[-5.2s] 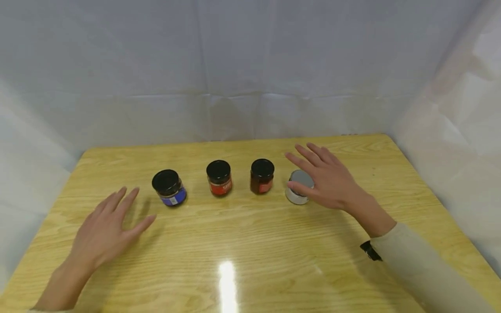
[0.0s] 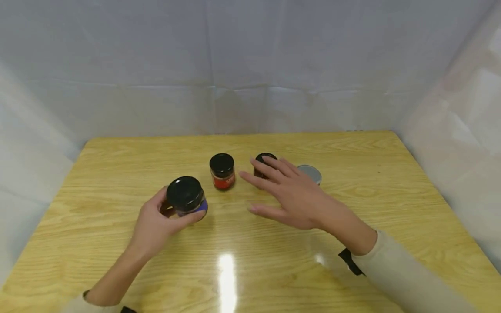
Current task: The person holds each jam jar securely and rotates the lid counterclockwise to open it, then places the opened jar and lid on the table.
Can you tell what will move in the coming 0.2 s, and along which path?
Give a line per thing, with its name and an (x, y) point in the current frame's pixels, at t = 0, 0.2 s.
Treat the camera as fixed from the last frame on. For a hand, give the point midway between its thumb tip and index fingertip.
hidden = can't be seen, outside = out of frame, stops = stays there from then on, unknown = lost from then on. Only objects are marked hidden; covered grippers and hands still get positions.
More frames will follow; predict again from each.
jam jar with blue label: (189, 202) (201, 209)
black jar lid with white inside: (185, 191) (198, 199)
left hand: (192, 198) (203, 206)

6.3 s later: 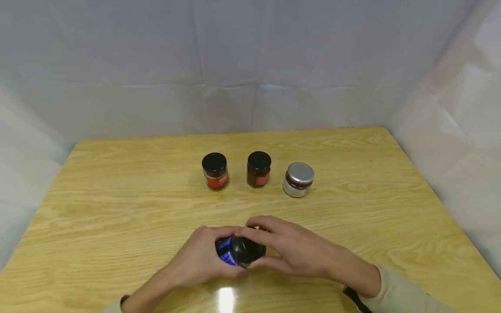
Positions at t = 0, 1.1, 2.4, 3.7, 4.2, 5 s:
jam jar with blue label: (234, 250) (237, 251) (245, 255) (234, 233) (233, 235) (236, 236)
black jar lid with white inside: (250, 246) (255, 247) (262, 248) (249, 226) (250, 230) (253, 228)
left hand: (242, 249) (245, 247) (255, 253) (238, 228) (238, 231) (238, 233)
right hand: (237, 247) (240, 239) (243, 238) (229, 225) (233, 230) (236, 225)

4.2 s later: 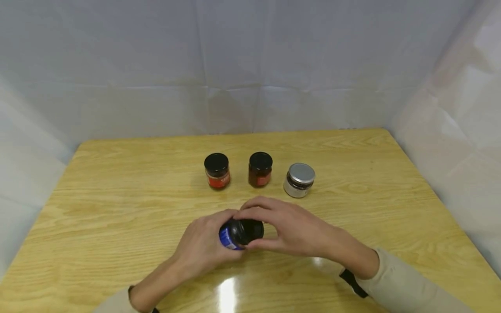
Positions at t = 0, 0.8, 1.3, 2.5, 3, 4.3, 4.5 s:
jam jar with blue label: (235, 234) (238, 235) (239, 237) (226, 236) (208, 215) (174, 181) (172, 180)
black jar lid with white inside: (251, 229) (254, 227) (254, 230) (246, 226) (231, 207) (203, 201) (201, 202)
left hand: (240, 230) (240, 232) (240, 235) (229, 233) (211, 214) (177, 180) (173, 179)
right hand: (235, 228) (237, 224) (238, 227) (233, 225) (219, 205) (193, 200) (191, 201)

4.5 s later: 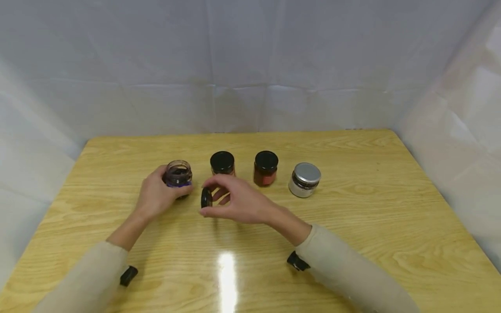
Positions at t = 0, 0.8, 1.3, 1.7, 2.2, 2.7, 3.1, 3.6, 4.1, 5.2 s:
black jar lid with white inside: (207, 200) (207, 196) (205, 193) (202, 191) (196, 197) (191, 209) (191, 210) (187, 213) (182, 216) (181, 216)
left hand: (179, 176) (177, 174) (171, 174) (158, 188) (157, 203) (158, 211) (157, 214) (155, 217) (152, 219) (160, 211)
right hand: (197, 199) (198, 195) (196, 192) (193, 192) (187, 195) (185, 208) (183, 208) (182, 212) (178, 214) (187, 201)

